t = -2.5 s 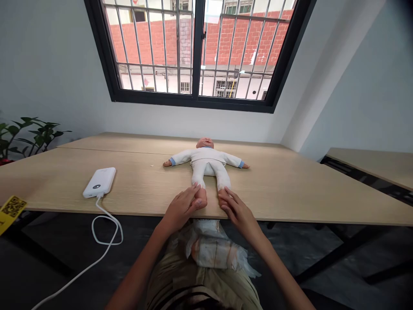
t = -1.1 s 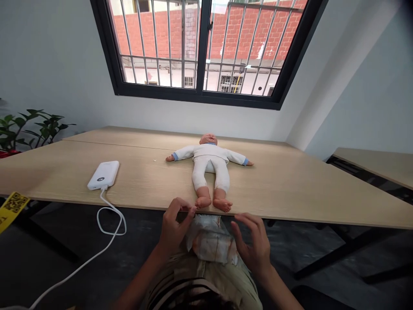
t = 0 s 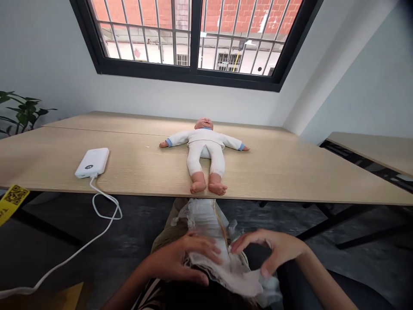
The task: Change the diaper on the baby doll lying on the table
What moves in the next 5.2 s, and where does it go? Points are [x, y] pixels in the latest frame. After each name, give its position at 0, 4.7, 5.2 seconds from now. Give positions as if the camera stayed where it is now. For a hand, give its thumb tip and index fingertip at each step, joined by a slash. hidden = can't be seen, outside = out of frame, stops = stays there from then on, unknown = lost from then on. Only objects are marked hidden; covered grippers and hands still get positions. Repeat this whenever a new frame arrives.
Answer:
baby doll in white outfit: [205, 142] [210, 137] [212, 136]
left hand: [210, 287]/[222, 264] [219, 95]/[232, 109] [216, 95]/[230, 108]

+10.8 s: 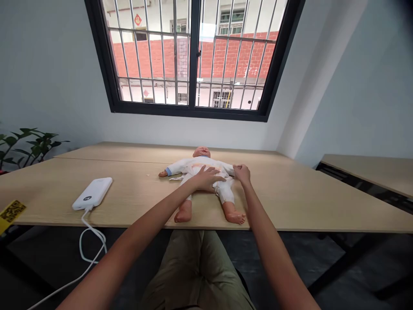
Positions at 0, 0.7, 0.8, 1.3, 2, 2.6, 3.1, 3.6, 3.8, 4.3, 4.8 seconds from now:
left hand: [215, 191]/[226, 181] [216, 185]/[226, 178] [216, 185]/[227, 179] [217, 188]/[229, 180] [218, 188]/[227, 181] [221, 195]/[229, 183] [222, 193]/[230, 182] [222, 193]/[229, 177] [204, 160]/[205, 154] [172, 178]/[174, 180] [193, 163]/[195, 165]
right hand: [231, 166]/[232, 167] [226, 180]/[227, 178] [222, 178]/[225, 179] [220, 174]/[219, 173] [231, 171]/[231, 169] [212, 166]/[211, 163] [206, 165]/[207, 163] [224, 158]/[223, 160] [234, 158]/[229, 164] [236, 160]/[231, 166] [198, 170]/[196, 166]

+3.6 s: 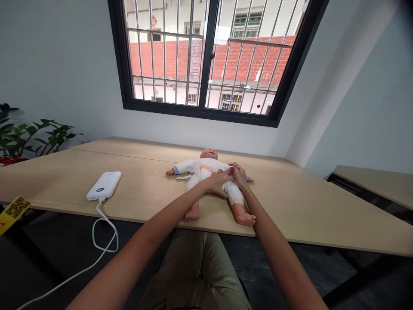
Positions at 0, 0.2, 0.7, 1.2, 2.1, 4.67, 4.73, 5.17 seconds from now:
baby doll in white outfit: [210, 168] [210, 168] [210, 168] [210, 168] [210, 168] [217, 159] [219, 160] [220, 222]
white disposable diaper: [208, 175] [211, 181] [211, 180] [210, 182] [208, 182] [217, 172] [219, 173] [212, 254]
left hand: [228, 197]/[236, 182] [212, 163]/[214, 157] [178, 178]/[180, 180] [201, 164]/[203, 167] [209, 172]/[207, 164] [212, 163]/[207, 149] [213, 162]/[207, 146] [205, 236]/[201, 196]
right hand: [232, 162]/[230, 164] [243, 163]/[236, 169] [244, 165]/[238, 171] [205, 172]/[203, 168] [208, 169]/[212, 175] [228, 163]/[237, 147] [230, 163]/[239, 146] [250, 195]/[243, 184]

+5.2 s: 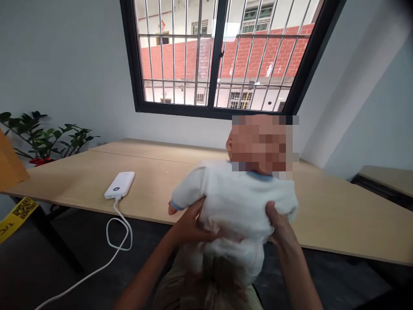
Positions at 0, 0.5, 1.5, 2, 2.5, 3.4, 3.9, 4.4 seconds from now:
baby doll in white outfit: [234, 224] [235, 274] hidden hidden [234, 278] [250, 262] stops
white disposable diaper: [226, 257] [232, 306] hidden hidden outside [231, 289] [233, 299] [235, 300]
left hand: [218, 238]/[213, 197] [202, 264]/[189, 262] [241, 273]/[245, 229] [225, 274]/[218, 219] outside [204, 271]/[209, 276] [238, 295]/[235, 293] outside/[238, 290]
right hand: [266, 198]/[257, 185] [263, 247]/[261, 232] unknown

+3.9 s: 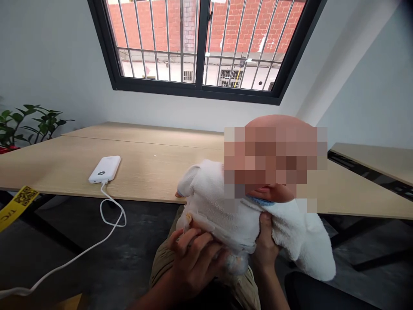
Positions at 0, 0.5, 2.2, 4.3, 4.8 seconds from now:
baby doll in white outfit: [234, 226] [233, 225] [221, 222] hidden [207, 154]
white disposable diaper: [219, 251] [221, 252] [221, 231] stops
left hand: [224, 248]/[221, 247] [230, 275]/[223, 244] [200, 220]/[192, 195] unknown
right hand: [260, 212]/[275, 202] [262, 211]/[272, 202] [250, 198]/[243, 189] unknown

